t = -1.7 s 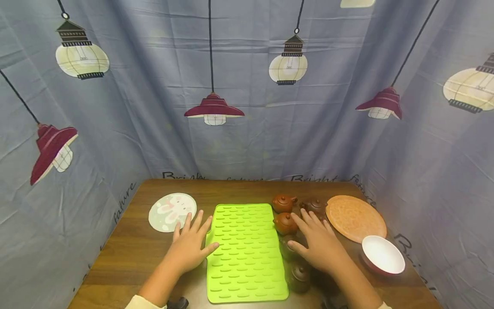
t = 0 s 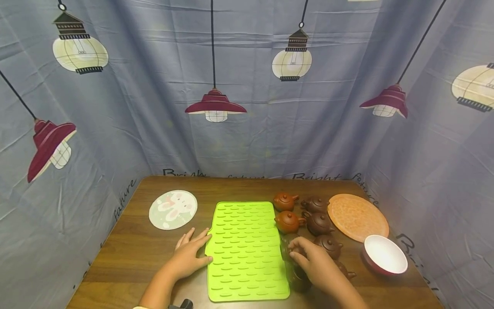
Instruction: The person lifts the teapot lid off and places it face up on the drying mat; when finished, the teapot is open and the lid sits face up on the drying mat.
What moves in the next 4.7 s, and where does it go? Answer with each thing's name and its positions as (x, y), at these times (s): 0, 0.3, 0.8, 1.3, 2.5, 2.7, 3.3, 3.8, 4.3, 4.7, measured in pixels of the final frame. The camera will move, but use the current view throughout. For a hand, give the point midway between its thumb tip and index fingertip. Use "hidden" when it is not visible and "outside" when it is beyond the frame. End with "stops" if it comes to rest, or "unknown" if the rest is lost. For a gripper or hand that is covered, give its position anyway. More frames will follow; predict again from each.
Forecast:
dark brown teapot lid: (288, 251) (269, 250) (240, 261) (227, 272) (226, 276) stops
right hand: (294, 254) (278, 250) (248, 262) (236, 274) (242, 274) (252, 264) (307, 244) (337, 257) (342, 263) (345, 272)

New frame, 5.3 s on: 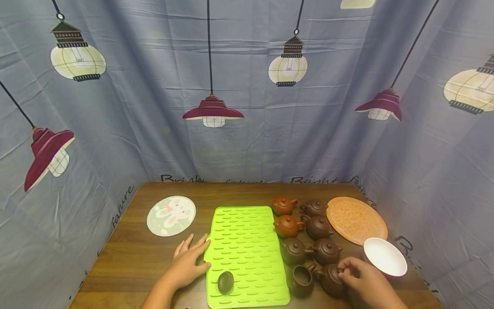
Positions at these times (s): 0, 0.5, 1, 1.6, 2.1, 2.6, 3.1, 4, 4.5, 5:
dark brown teapot lid: (337, 274) (334, 266) (318, 254) (287, 252) (259, 268) (255, 278) stops
right hand: (345, 275) (341, 265) (321, 255) (288, 253) (265, 271) (264, 276) (266, 284) (300, 242) (300, 249) (301, 246)

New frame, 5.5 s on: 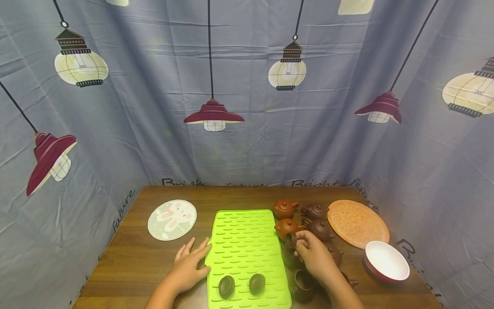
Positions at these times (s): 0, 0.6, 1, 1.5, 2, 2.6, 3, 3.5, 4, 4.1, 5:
small dark brown teapot lid: (292, 242) (270, 235) (254, 236) (237, 244) (229, 255) (228, 260) stops
right hand: (299, 242) (271, 237) (255, 238) (241, 248) (237, 259) (236, 264) (237, 264) (247, 248) (288, 231) (293, 231) (333, 245)

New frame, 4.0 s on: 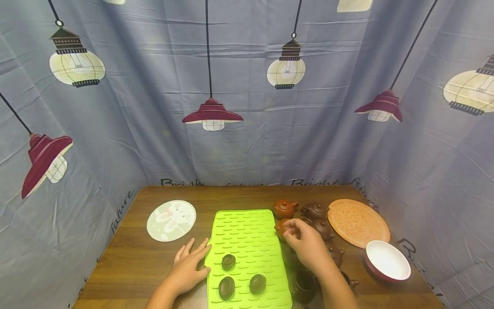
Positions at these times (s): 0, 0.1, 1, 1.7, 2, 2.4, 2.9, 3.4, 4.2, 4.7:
small dark brown teapot lid: (329, 251) (329, 251) (329, 251) (329, 252) (328, 251) (329, 251) (331, 247) (334, 242) (319, 235) (302, 233)
right hand: (288, 232) (293, 231) (334, 245) (336, 250) (335, 250) (336, 249) (341, 246) (339, 243) (321, 240) (303, 235)

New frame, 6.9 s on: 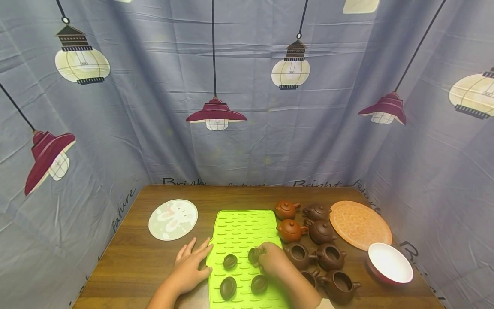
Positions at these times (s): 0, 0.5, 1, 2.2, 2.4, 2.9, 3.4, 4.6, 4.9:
orange-red teapot lid: (291, 227) (291, 227) (291, 227) (289, 225) (289, 225) (289, 225) (289, 224) (276, 216) (262, 218)
right hand: (262, 259) (264, 260) (265, 262) (297, 225) (296, 226) (296, 225) (296, 225) (280, 219) (268, 221)

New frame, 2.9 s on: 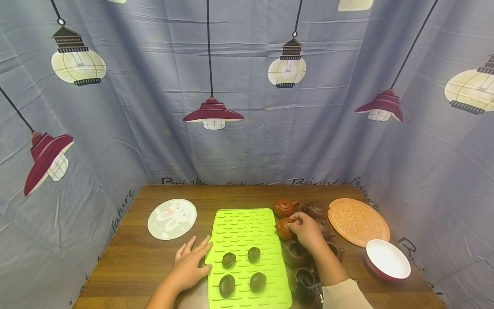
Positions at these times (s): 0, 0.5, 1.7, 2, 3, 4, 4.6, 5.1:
orange-red teapot lid: (287, 223) (287, 222) (275, 215) (260, 216) (231, 230) (228, 233) stops
right hand: (294, 223) (295, 223) (278, 217) (266, 220) (237, 233) (237, 239) (251, 223) (284, 214)

